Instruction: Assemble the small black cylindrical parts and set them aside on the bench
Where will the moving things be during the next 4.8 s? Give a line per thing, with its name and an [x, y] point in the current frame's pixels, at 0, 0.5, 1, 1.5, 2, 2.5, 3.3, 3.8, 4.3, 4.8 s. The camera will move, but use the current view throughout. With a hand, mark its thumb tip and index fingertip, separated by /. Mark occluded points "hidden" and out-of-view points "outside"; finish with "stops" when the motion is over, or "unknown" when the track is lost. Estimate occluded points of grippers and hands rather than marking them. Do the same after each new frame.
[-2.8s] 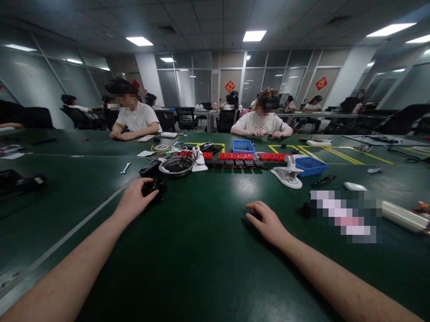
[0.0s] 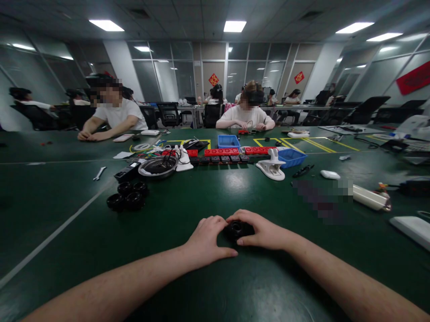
black cylindrical part assembly: [237, 231] [233, 229] [235, 230] [229, 229] [232, 228] [231, 230] [231, 228] [229, 223] [229, 223] [229, 227]
left hand: [237, 253]/[232, 228] [239, 243]/[233, 228] [236, 243]/[230, 232] [238, 242]/[227, 233] [233, 239]/[227, 231] [238, 245]/[233, 223] [235, 242]/[226, 229] [235, 235]/[224, 225] [235, 236]/[224, 226] [231, 240]/[226, 225]
right hand: [240, 244]/[227, 222] [289, 182]/[297, 177] [242, 228]/[233, 209] [234, 240]/[232, 225] [235, 237]/[229, 223] [241, 227]/[231, 207] [236, 235]/[227, 222] [235, 233]/[230, 207] [229, 227]/[233, 220] [236, 230]/[224, 219]

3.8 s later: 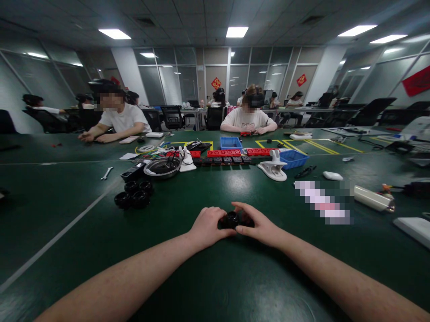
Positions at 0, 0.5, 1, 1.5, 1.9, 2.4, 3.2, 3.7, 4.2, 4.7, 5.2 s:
left hand: [237, 232]/[226, 223] [237, 233]/[226, 224] [233, 237]/[228, 223] [236, 234]/[228, 221] [236, 232]/[226, 224] [235, 241]/[231, 225] [236, 233]/[228, 222] [234, 237]/[231, 223] [236, 234]/[227, 223] [235, 235]/[228, 224] [235, 242]/[232, 226]
right hand: [237, 230]/[232, 205] [231, 224]/[235, 218] [238, 227]/[226, 217] [231, 230]/[238, 216] [232, 226]/[234, 220] [241, 233]/[227, 220] [231, 229]/[239, 219] [238, 227]/[230, 216] [231, 232]/[236, 211] [234, 231]/[228, 218] [241, 237]/[227, 222]

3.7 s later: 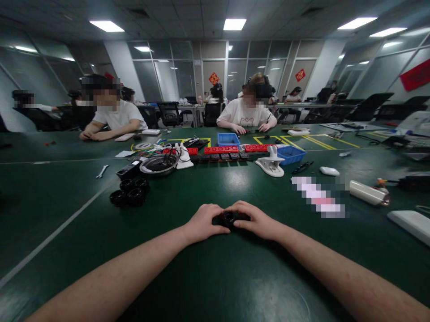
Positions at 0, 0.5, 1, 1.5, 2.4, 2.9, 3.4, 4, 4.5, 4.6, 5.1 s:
right hand: [234, 223]/[226, 212] [227, 228]/[232, 208] [230, 227]/[225, 214] [236, 233]/[223, 218] [233, 228]/[223, 217] [232, 228]/[229, 204] [227, 228]/[233, 219] [237, 230]/[224, 215] [227, 226]/[237, 215] [226, 228]/[236, 218] [235, 227]/[227, 216]

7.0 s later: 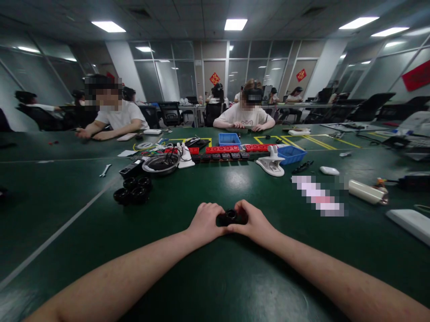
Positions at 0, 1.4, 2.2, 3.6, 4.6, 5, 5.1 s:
right hand: [229, 227]/[236, 214] [228, 229]/[237, 215] [237, 222]/[226, 210] [239, 222]/[227, 211] [233, 225]/[230, 215] [236, 230]/[230, 204] [233, 230]/[233, 207]

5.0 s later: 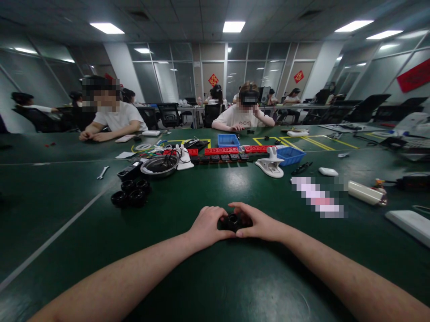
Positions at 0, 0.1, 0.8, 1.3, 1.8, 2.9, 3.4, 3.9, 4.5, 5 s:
right hand: [236, 234]/[229, 207] [233, 234]/[232, 210] [238, 229]/[226, 214] [235, 228]/[234, 210] [229, 230]/[238, 221] [230, 233]/[237, 217] [237, 232]/[230, 219] [234, 229]/[234, 208] [230, 229]/[239, 219] [238, 230]/[228, 217]

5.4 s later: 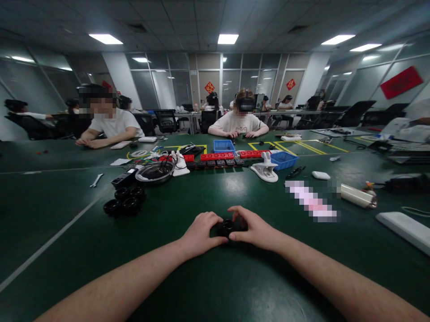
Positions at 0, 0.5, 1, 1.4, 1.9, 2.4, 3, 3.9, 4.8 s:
right hand: [230, 238]/[228, 213] [225, 234]/[233, 226] [232, 236]/[223, 224] [230, 240]/[227, 216] [224, 233]/[232, 226] [235, 237]/[223, 225] [224, 237]/[233, 226] [232, 243]/[227, 214] [232, 239]/[224, 226]

